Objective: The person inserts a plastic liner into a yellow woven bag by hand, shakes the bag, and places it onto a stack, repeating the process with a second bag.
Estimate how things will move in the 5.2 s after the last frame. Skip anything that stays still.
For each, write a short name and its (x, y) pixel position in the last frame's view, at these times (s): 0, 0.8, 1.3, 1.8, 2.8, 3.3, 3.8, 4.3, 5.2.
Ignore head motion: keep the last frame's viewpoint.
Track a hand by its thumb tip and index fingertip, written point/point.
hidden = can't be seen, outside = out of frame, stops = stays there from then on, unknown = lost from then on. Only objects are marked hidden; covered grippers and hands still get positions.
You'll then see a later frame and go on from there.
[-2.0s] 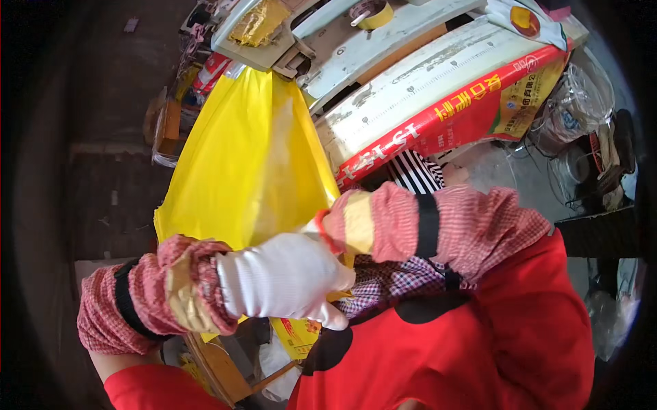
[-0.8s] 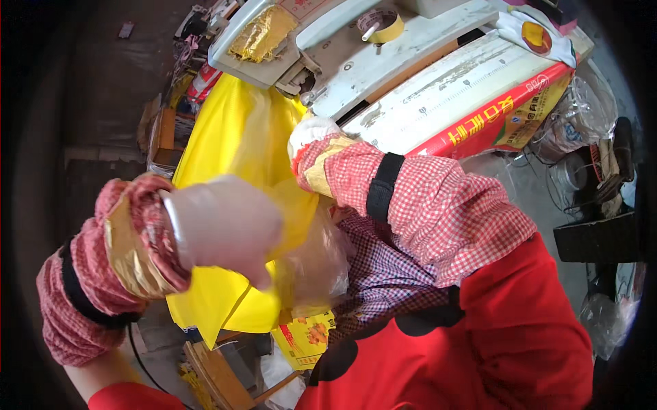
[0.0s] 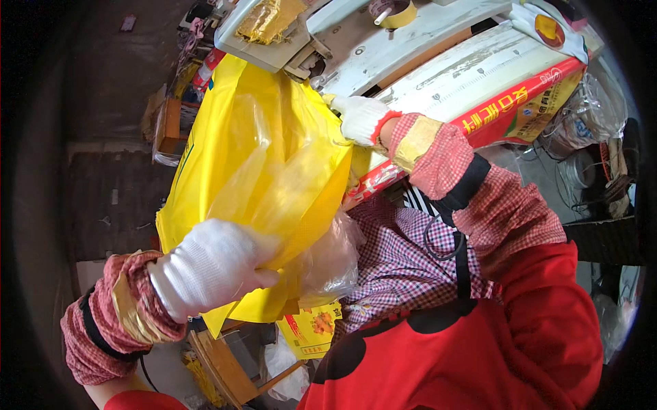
yellow woven bag with clear liner: (257, 169) (258, 183) (240, 125) (236, 130) (268, 163) (275, 195) (271, 215) (264, 216) (196, 159)
left hand: (274, 276)/(261, 260) (371, 319)/(369, 310) (241, 218)/(220, 199) (369, 250)/(362, 234) (314, 231)/(315, 220) (369, 257)/(358, 227) (377, 228)/(369, 228) (385, 300)/(378, 299) (281, 97)/(282, 95)
right hand: (344, 127)/(326, 101) (339, 152)/(341, 135) (311, 158)/(313, 158) (308, 114)/(300, 113) (386, 276)/(388, 274) (395, 283)/(386, 270) (389, 253)/(378, 241) (380, 241)/(380, 258) (311, 110)/(310, 119)

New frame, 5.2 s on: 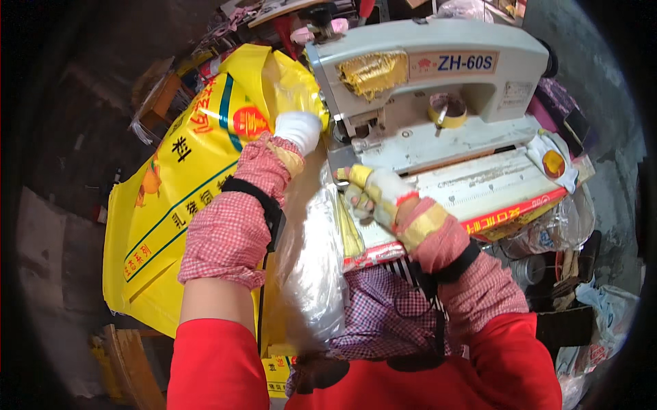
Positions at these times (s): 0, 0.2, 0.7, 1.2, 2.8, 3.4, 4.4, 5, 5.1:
yellow woven bag with clear liner: (200, 159) (214, 161) (187, 195) (200, 239) outside (227, 385) (262, 382) stops
yellow woven bag with clear liner: (275, 313) (275, 313) (275, 313) (275, 313) (275, 313) (275, 313) (275, 313) (275, 313) (189, 257)
left hand: (315, 139)/(314, 137) (279, 206)/(278, 206) (155, 252)/(161, 249) (130, 298)/(134, 285) outside (334, 403)/(332, 396) (330, 389)/(328, 391) (263, 274)/(244, 256) (271, 244)/(253, 232)
right hand: (346, 168)/(337, 176) (334, 188)/(329, 167) (327, 121)/(312, 108) (295, 265)/(259, 226) (261, 316)/(268, 323) (290, 296)/(292, 297) (326, 372)/(306, 356) (322, 224)/(317, 207) (308, 219)/(302, 196)

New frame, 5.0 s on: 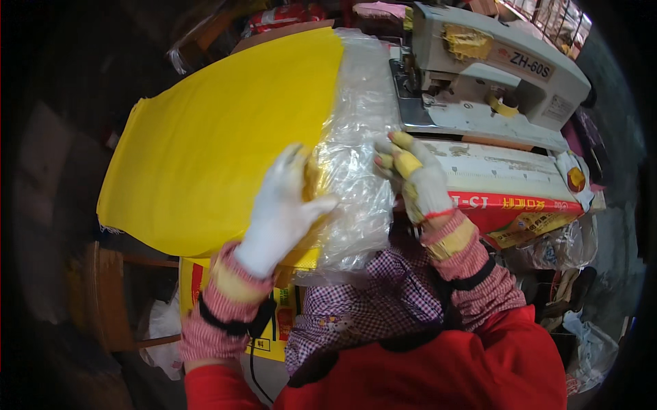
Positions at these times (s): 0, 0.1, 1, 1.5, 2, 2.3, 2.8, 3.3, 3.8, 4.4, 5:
yellow woven bag with clear liner: (226, 154) (229, 150) (224, 146) (234, 137) (225, 146) (237, 167) (227, 177) (229, 143) (262, 163) (268, 174) (259, 203)
left hand: (314, 185)/(299, 161) (329, 159)/(313, 142) (261, 164)/(269, 168) (178, 160)/(192, 150) (274, 280)/(285, 273) (330, 83)/(347, 57) (318, 46)/(315, 45) outside outside outside (365, 20)/(367, 13)
right hand: (390, 151)/(384, 137) (376, 143)/(372, 123) (302, 166)/(304, 173) (273, 188)/(269, 186) (319, 89)/(318, 88) (313, 70)/(312, 69) (255, 123)/(259, 117) (259, 240)/(260, 237) (433, 193)/(434, 178) (401, 182)/(391, 178) (367, 174)/(366, 165)

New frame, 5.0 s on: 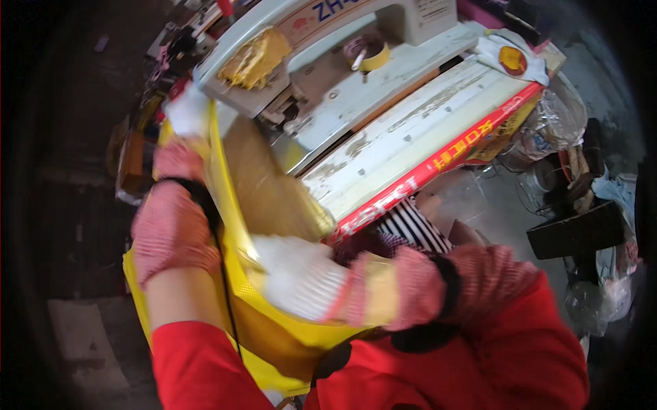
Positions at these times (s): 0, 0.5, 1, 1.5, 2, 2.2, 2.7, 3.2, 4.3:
yellow woven bag with clear liner: (251, 287) (310, 246) (307, 248) (292, 248) (271, 224) (263, 226) (255, 257) (244, 181) (235, 217)
left hand: (197, 99)/(195, 89) (257, 129)/(261, 124) (263, 126)/(267, 120) (268, 144)/(274, 135) (206, 81)/(207, 71) (212, 120)/(213, 108) (315, 194)/(326, 174) (317, 285)/(319, 263) (257, 343)/(201, 323)
right hand: (263, 273)/(264, 256) (383, 241)/(364, 223) (380, 236)/(372, 223) (389, 254)/(393, 244) (299, 177)/(293, 164) (289, 155)/(289, 153) (295, 149)/(294, 144) (279, 156)/(286, 149) (293, 158)/(290, 151)

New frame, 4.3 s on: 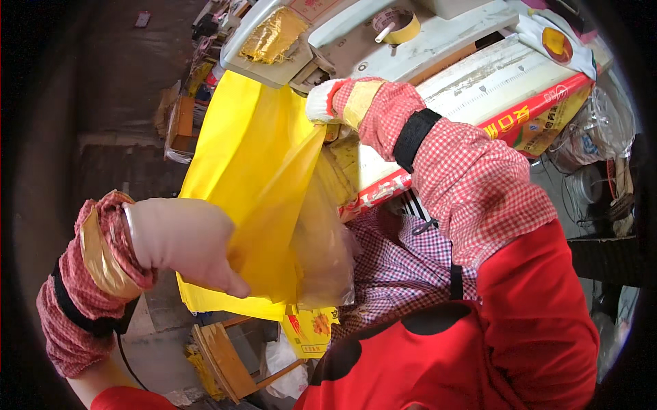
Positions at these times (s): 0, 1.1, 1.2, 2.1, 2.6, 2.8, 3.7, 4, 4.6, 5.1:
yellow woven bag with clear liner: (257, 179) (266, 201) (266, 204) (246, 135) (247, 170) (255, 176) (250, 201) (239, 173) (255, 147) (259, 178)
left hand: (247, 291)/(208, 268) (355, 337)/(351, 319) (355, 334)/(350, 316) (259, 244)/(248, 222) (360, 318)/(350, 306) (360, 314)/(341, 298) (355, 341)/(349, 328) (357, 306)/(358, 284) (346, 257)/(336, 232) (319, 289)/(309, 279)
right hand: (324, 127)/(324, 121) (329, 209)/(325, 189) (320, 177)/(316, 152) (321, 163)/(323, 156) (319, 210)/(319, 203) (331, 257)/(328, 247) (342, 161)/(347, 155) (337, 166)/(337, 159) (352, 146)/(345, 133) (339, 162)/(341, 146)

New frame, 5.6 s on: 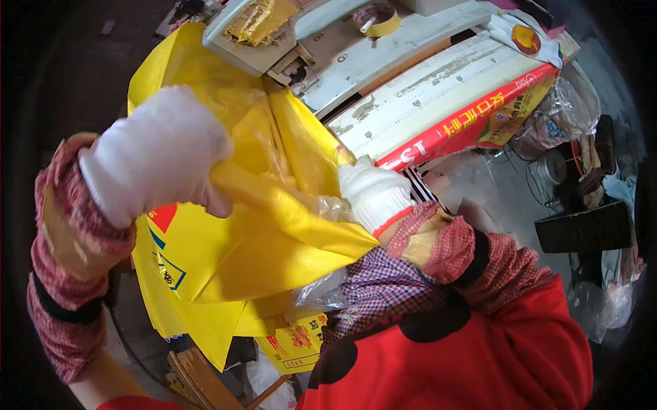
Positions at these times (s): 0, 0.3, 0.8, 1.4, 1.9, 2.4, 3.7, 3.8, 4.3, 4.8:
yellow woven bag with clear liner: (251, 179) (224, 154) (238, 162) (227, 156) (218, 167) (229, 169) (167, 140) (159, 171) (227, 237) (233, 338)
left hand: (230, 210)/(218, 182) (388, 265)/(391, 252) (294, 275)/(292, 265) (278, 194)/(284, 186) (264, 243)/(270, 227) (304, 204)/(313, 177) (88, 218)/(84, 201) (93, 261)/(85, 248) (244, 331)/(251, 312) outside/(239, 408)
right hand: (334, 192)/(348, 165) (303, 147)/(304, 138) (341, 179)/(337, 164) (337, 182)/(330, 145) (321, 157)/(304, 147) (320, 156)/(324, 166) (231, 178)/(234, 173) (188, 264)/(203, 256) (317, 337)/(308, 324) (254, 223)/(251, 230)

